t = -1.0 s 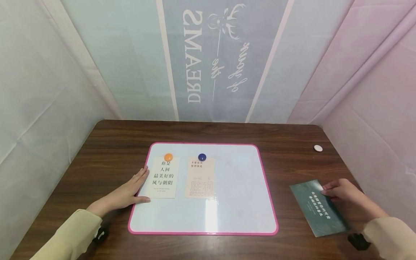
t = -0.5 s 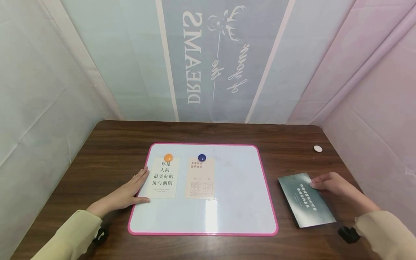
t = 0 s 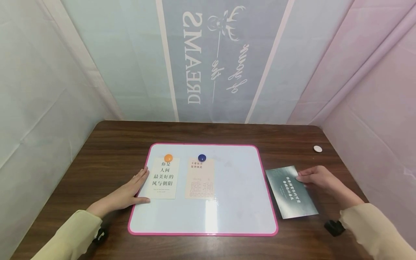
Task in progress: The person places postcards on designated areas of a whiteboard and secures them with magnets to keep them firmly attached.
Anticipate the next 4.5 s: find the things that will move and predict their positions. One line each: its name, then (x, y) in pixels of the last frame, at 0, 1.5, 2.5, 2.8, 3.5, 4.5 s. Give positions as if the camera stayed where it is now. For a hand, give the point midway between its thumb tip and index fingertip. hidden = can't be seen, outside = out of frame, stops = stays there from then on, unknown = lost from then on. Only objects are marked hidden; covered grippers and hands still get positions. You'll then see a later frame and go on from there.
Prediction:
dark green postcard: (291, 192) (255, 180) (245, 179) stops
right hand: (302, 181) (269, 171) (259, 170) stops

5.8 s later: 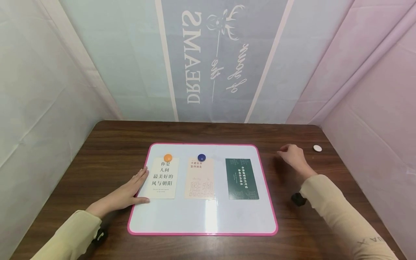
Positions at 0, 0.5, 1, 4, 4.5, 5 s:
right hand: (285, 151) (295, 149) (307, 147) (333, 149) unknown

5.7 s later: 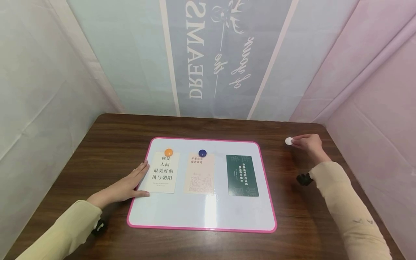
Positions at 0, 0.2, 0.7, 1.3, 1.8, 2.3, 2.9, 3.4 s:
white round magnet: (289, 141) (284, 140) (275, 141) (265, 143) (256, 145) (250, 147) (244, 150) (241, 152)
right hand: (296, 140) (293, 140) (284, 140) (273, 140) (263, 144) (257, 146) (250, 149) (247, 150)

